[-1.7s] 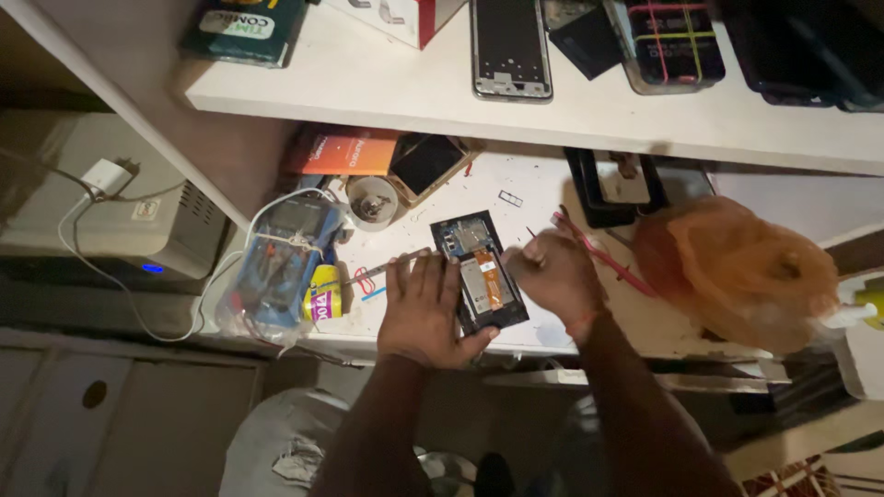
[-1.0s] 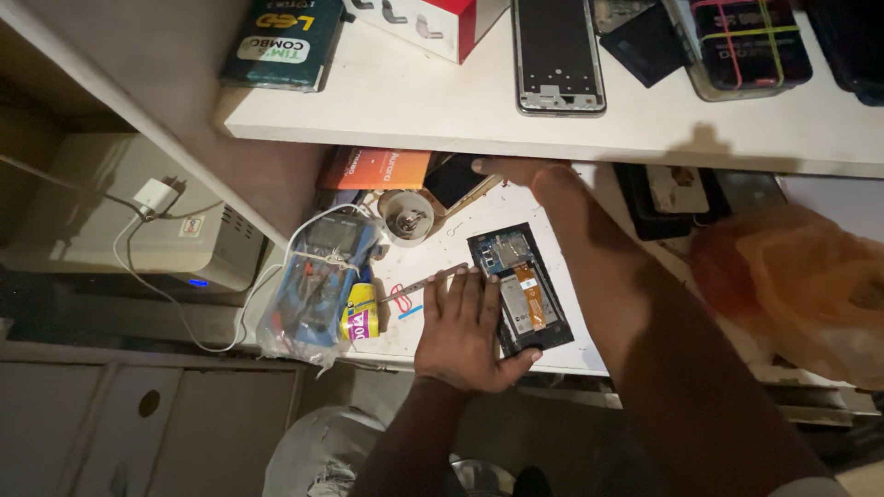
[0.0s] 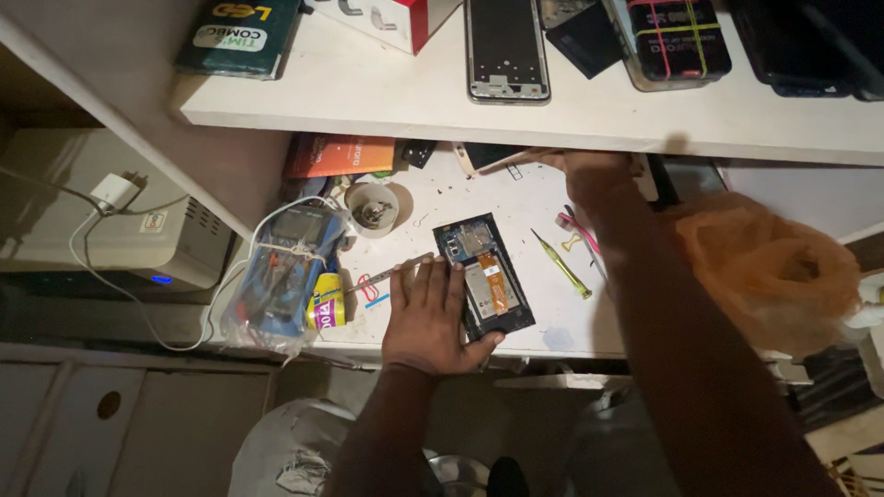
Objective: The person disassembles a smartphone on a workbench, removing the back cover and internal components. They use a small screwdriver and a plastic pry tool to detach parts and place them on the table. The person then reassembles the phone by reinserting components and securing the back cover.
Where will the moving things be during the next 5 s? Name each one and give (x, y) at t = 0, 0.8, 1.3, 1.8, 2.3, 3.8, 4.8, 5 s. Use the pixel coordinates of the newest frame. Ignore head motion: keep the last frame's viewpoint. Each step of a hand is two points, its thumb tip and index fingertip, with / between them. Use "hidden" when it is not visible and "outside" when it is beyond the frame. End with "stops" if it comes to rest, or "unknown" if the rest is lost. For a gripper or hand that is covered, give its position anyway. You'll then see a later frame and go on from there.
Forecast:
gold phone housing with black panel: (504, 156) (499, 161) (572, 162) (664, 166) (683, 173) stops
right hand: (534, 151)/(550, 133) (518, 159)/(518, 153) (559, 167)/(554, 173) (675, 168)/(679, 170) (623, 162)/(631, 162) (537, 233)/(532, 224) (538, 231)/(535, 221) (544, 227)/(541, 215)

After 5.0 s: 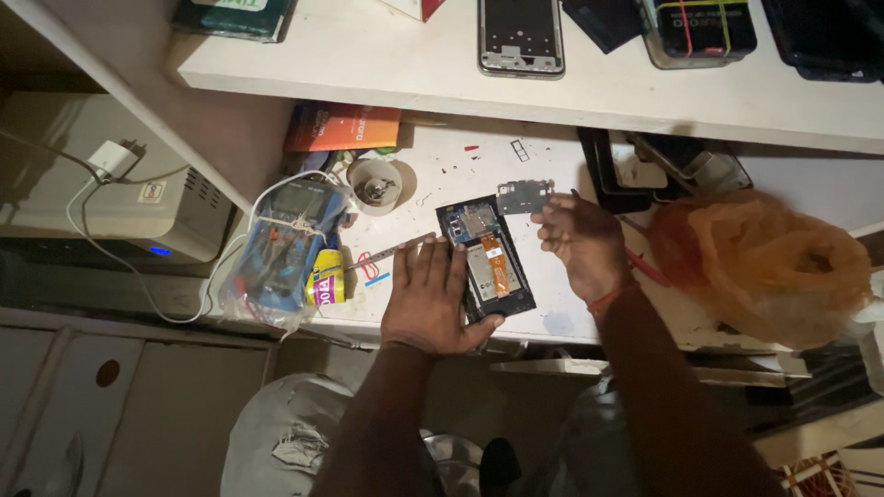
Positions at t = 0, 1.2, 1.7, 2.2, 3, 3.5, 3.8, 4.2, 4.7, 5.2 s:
small grey and black motherboard cover: (524, 196) (536, 191) (507, 197) (475, 160) (443, 141) stops
left hand: (498, 318)/(452, 245) (496, 317)/(452, 245) (496, 318)/(452, 247) (501, 319)/(457, 248) (511, 319)/(475, 247) (496, 287)/(479, 239) (485, 272)/(479, 233) (501, 308)/(474, 250) (499, 309)/(458, 238) (494, 307)/(455, 236)
right hand: (549, 212)/(547, 200) (557, 212)/(559, 206) (527, 223)/(526, 215) (494, 175)/(498, 169) (512, 240)/(515, 234) unknown

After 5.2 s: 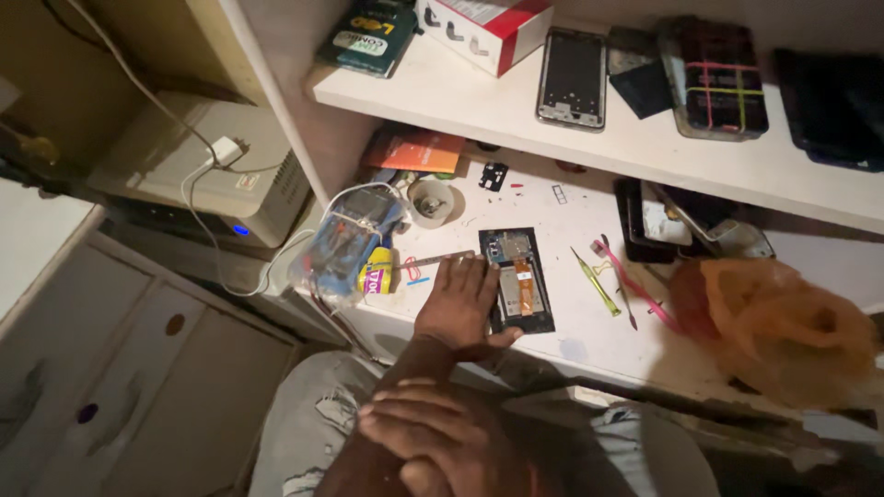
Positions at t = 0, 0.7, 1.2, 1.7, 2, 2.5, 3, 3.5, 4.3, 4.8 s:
black plastic motherboard cover: hidden hidden hidden hidden hidden (478, 177) (522, 260) (559, 253) (512, 250) (511, 249)
left hand: (515, 334)/(490, 262) (518, 337)/(493, 268) (524, 348)/(497, 278) (525, 351)/(498, 281) (524, 351)/(498, 279) (522, 348)/(497, 278) (515, 338)/(489, 271) stops
right hand: (422, 458)/(396, 412) (519, 256)/(520, 251) (420, 138)/(429, 119) (426, 118)/(437, 98) (420, 116)/(431, 93) (463, 198)/(480, 163) (510, 293)/(552, 242) (536, 276)/(578, 243) (511, 270)/(530, 254) (533, 262)/(534, 234)

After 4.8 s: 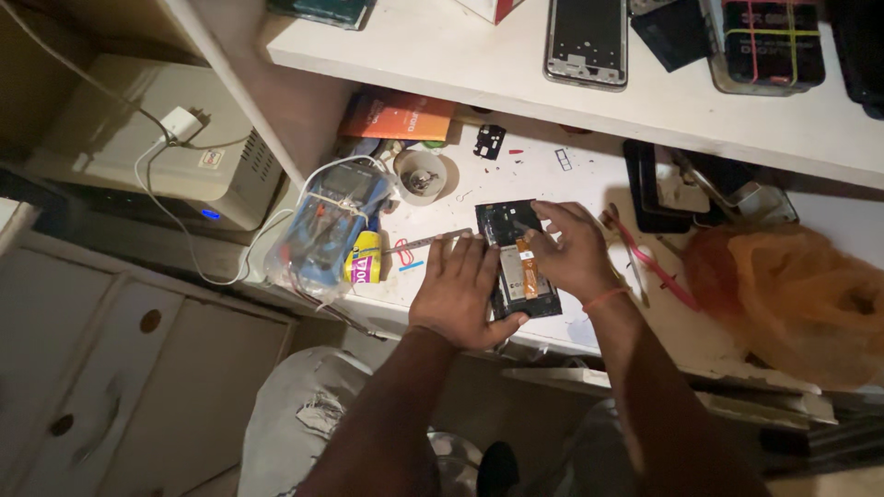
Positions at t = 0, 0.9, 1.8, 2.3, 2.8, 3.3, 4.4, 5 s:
black plastic motherboard cover: (510, 221) (508, 221) (508, 219) (505, 220) (505, 220) (507, 220) (546, 196) (532, 207)
right hand: (534, 234)/(534, 204) (526, 231)/(528, 201) (535, 232)/(530, 202) (543, 227)/(531, 202) (537, 221)/(529, 203) (531, 219)/(531, 202) (575, 197)/(574, 186) (562, 206)/(563, 193)

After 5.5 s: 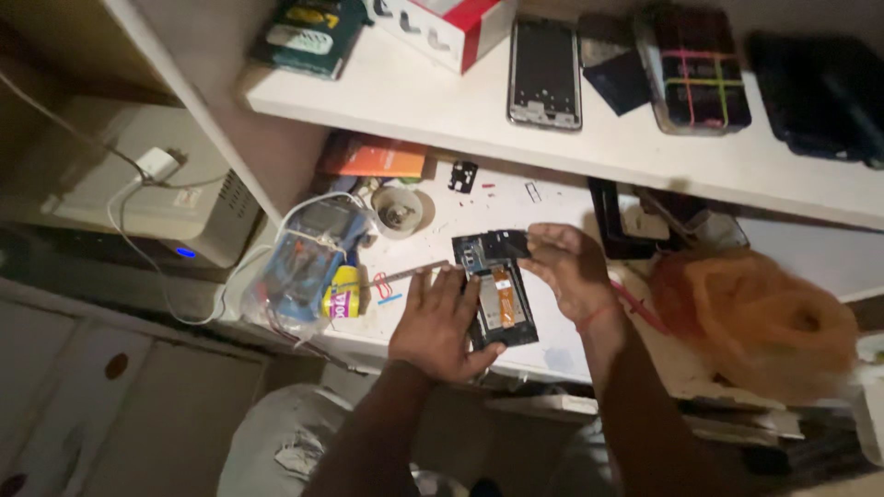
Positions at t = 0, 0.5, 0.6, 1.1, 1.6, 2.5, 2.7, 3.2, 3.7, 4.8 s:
black plastic motherboard cover: (504, 244) (459, 188) (434, 164) (381, 154) hidden hidden hidden hidden hidden hidden
right hand: (539, 246)/(538, 231) (501, 190)/(497, 181) (462, 171)/(467, 152) (422, 136)/(415, 139) (452, 116)/(441, 112) (546, 286)/(543, 285) (528, 303)/(526, 300) (540, 288)/(540, 286) (699, 310)/(708, 308) (616, 273)/(625, 261)

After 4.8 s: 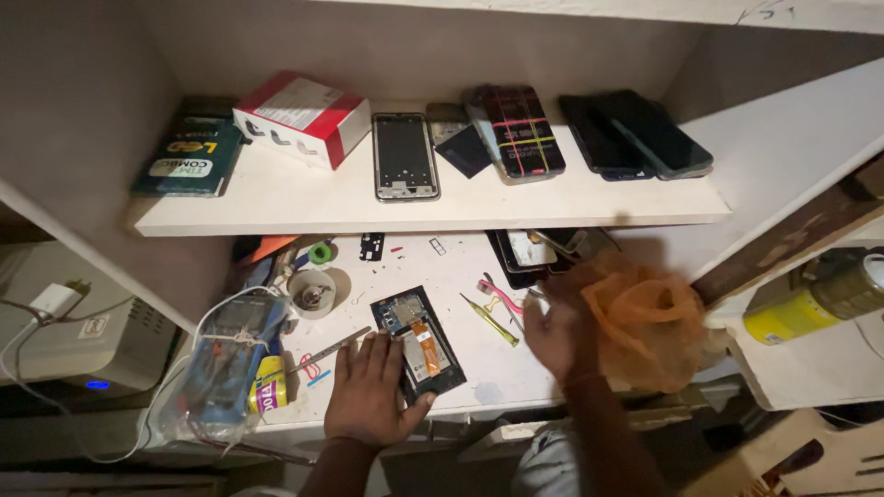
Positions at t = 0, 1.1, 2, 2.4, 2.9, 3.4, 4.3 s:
right hand: (527, 300)/(532, 288) (435, 367)/(435, 336) (434, 363)/(436, 334) (433, 364)/(435, 334) (438, 359)/(438, 334) stops

